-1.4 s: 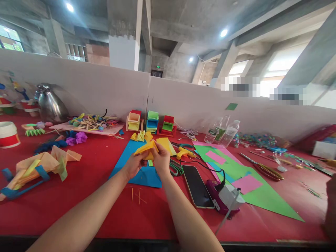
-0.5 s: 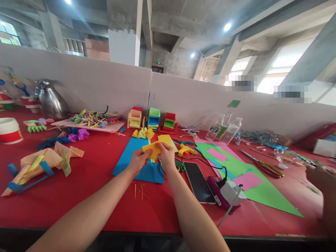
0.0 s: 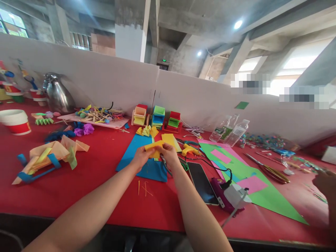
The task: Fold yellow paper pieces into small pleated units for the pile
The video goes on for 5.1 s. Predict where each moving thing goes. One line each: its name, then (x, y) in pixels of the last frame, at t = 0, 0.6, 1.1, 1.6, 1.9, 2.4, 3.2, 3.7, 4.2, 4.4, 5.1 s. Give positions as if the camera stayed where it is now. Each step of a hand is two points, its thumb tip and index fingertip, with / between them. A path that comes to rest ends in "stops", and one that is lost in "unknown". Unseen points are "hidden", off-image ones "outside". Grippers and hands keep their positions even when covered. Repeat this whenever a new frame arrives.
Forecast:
left hand: (156, 148)/(157, 148) (157, 152)/(156, 156) (158, 153)/(156, 155) (160, 155)/(158, 155) (161, 156)/(159, 154) (164, 157)/(164, 158) (156, 150)/(156, 150) (155, 153)/(156, 152) (154, 148)/(154, 149) (150, 145)/(151, 144) (148, 147)/(151, 147)
right hand: (157, 145)/(157, 146) (159, 146)/(160, 147) (160, 147)/(163, 148) (157, 147)/(162, 149) (158, 146)/(161, 148) (161, 145)/(163, 146) (155, 149)/(157, 147) (159, 146)/(162, 147) (163, 143)/(165, 146) (154, 147)/(156, 145) (156, 146)/(156, 142)

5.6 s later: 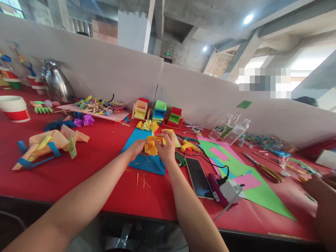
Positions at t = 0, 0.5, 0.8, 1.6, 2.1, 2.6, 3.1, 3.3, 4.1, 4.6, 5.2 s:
yellow paper sheet: (151, 146) (151, 144) (151, 140) (149, 142) (148, 141) (148, 138) (148, 140) (148, 140) (150, 139) (151, 139) (154, 139)
left hand: (150, 142)/(153, 143) (149, 140)/(154, 140) (146, 137)/(151, 136) (146, 137)/(148, 134) (145, 136)/(144, 135) (144, 134)/(145, 132) (145, 135)/(146, 134) (145, 134)/(146, 133) (143, 133)/(148, 133) (143, 134)/(149, 132) (146, 134)/(152, 131)
right hand: (157, 140)/(157, 137) (152, 143)/(153, 140) (157, 139)/(162, 134) (159, 136)/(156, 144) (151, 144)/(152, 142) (152, 143)/(156, 135) (153, 142)/(157, 135) (153, 142)/(155, 136) (153, 141)/(154, 138) (153, 143)/(152, 138) (154, 144)/(152, 139)

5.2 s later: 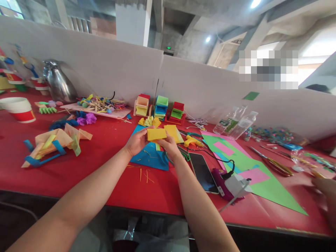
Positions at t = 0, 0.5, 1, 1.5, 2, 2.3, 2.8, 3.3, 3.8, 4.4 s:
left hand: (148, 130)/(154, 126) (150, 131)/(154, 129) (146, 128)/(147, 129) (149, 129)/(149, 131) (148, 128)/(149, 130) (147, 128)/(149, 129) (150, 132)/(150, 130) (152, 137)/(154, 134) (149, 135)/(150, 137) (149, 133)/(147, 133)
right hand: (156, 140)/(154, 135) (155, 142)/(154, 137) (157, 137)/(157, 131) (156, 136)/(156, 130) (156, 136)/(155, 126) (157, 136)/(158, 126) (160, 135)/(165, 132) (163, 134)/(168, 133) (156, 137)/(158, 133) (152, 140)/(159, 145)

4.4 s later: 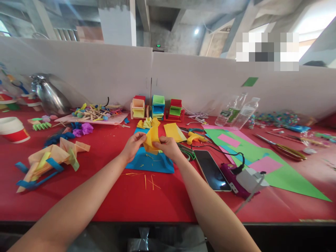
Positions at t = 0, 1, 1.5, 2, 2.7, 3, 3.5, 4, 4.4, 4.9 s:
yellow paper sheet: (152, 139) (153, 141) (151, 142) (151, 140) (152, 141) (152, 141) (150, 142) stops
left hand: (148, 137)/(146, 137) (150, 141)/(150, 139) (149, 138)/(149, 134) (148, 137)/(149, 133) (147, 135)/(148, 134) (151, 136)/(152, 134) (149, 138)/(151, 136) (150, 142)/(153, 138) (148, 139)/(153, 140) (148, 140)/(150, 142)
right hand: (153, 143)/(161, 148) (155, 140)/(159, 134) (156, 140)/(157, 138) (157, 139)/(154, 138) (157, 139)/(156, 139) (157, 140)/(154, 139) (153, 139)/(153, 142) (153, 141)/(152, 141) (153, 142)/(152, 143) (152, 140)/(153, 144)

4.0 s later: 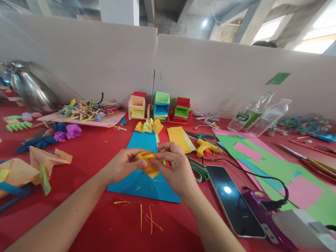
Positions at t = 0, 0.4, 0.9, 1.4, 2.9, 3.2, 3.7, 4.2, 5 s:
yellow paper sheet: (149, 164) (148, 164) (146, 163) (145, 163) (146, 160) (145, 160) (150, 163) (152, 161) (153, 155)
left hand: (148, 161)/(153, 152) (146, 156)/(153, 155) (145, 156)/(148, 157) (145, 153)/(145, 157) (146, 152)/(145, 150) (150, 155)/(147, 151) (142, 147)/(141, 151) (146, 153)/(148, 156) (152, 155)/(155, 152)
right hand: (153, 159)/(151, 159) (152, 160)/(152, 162) (151, 158)/(152, 164) (151, 162)/(152, 163) (152, 157)/(157, 154) (151, 158)/(155, 154) (152, 159)/(156, 156) (158, 153)/(158, 149) (155, 154)/(159, 137)

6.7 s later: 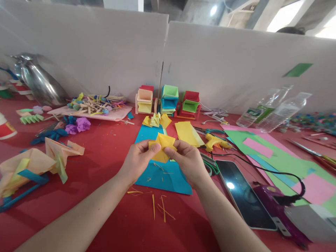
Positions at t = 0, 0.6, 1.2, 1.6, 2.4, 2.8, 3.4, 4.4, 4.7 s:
yellow paper sheet: (162, 147) (161, 148) (167, 148) (169, 151) (174, 148) (172, 150) (166, 153) (169, 158) (167, 163)
left hand: (161, 145)/(161, 149) (153, 140)/(161, 145) (165, 150)/(164, 155) (164, 149)/(163, 156) (162, 149)/(158, 156) (165, 152)/(162, 154) (167, 153)/(168, 157) (170, 151)/(167, 162) (168, 156)/(158, 167)
right hand: (165, 148)/(168, 149) (166, 148)/(171, 151) (166, 150)/(166, 144) (165, 150)/(164, 147) (173, 145)/(170, 143) (169, 149)/(167, 147) (167, 151)/(165, 150) (170, 146)/(168, 148) (168, 148)/(168, 155)

